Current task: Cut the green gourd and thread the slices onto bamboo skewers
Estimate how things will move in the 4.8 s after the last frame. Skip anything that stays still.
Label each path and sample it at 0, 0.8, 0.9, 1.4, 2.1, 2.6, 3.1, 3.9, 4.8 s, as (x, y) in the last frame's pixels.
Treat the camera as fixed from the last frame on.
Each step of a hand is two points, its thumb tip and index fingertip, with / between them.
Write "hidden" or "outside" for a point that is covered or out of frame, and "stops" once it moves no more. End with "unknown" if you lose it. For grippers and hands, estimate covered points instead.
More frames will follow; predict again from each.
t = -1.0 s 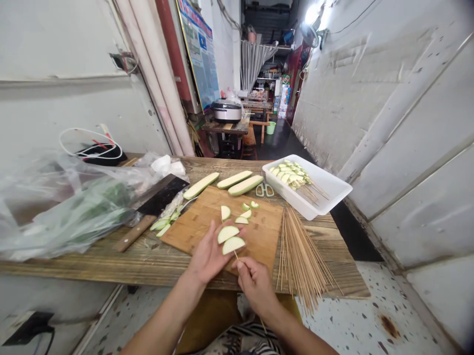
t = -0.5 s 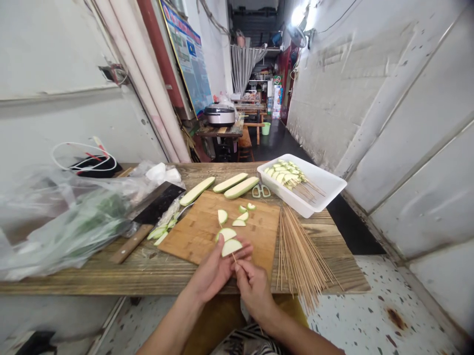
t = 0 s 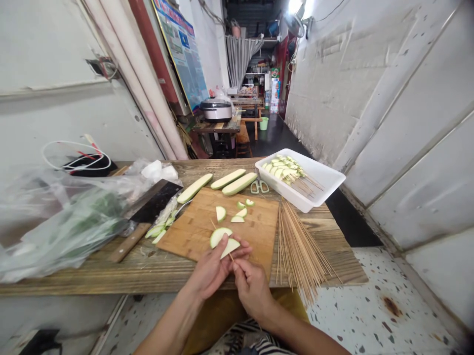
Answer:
bamboo skewer with gourd slices: (227, 247) (228, 258) (229, 257) (252, 239) (240, 248) (236, 255) stops
half-moon gourd slice: (221, 213) (221, 213) (221, 213) (221, 212) (219, 213) (216, 219) (217, 221) (215, 227) (222, 231)
left hand: (231, 237)/(241, 239) (214, 231)/(227, 235) (215, 231)/(230, 236) (223, 221)/(227, 203) (220, 217)/(216, 213) (213, 220)/(216, 216) (214, 222)/(217, 218) (212, 219)/(221, 219) (215, 220)/(230, 221)
right hand: (236, 264)/(232, 278) (233, 272)/(226, 285) (234, 270)/(226, 283) (255, 250)/(249, 260) (246, 261)/(239, 269) (243, 269)/(235, 277) (243, 268)/(236, 278) (239, 271)/(232, 280) (240, 269)/(232, 278)

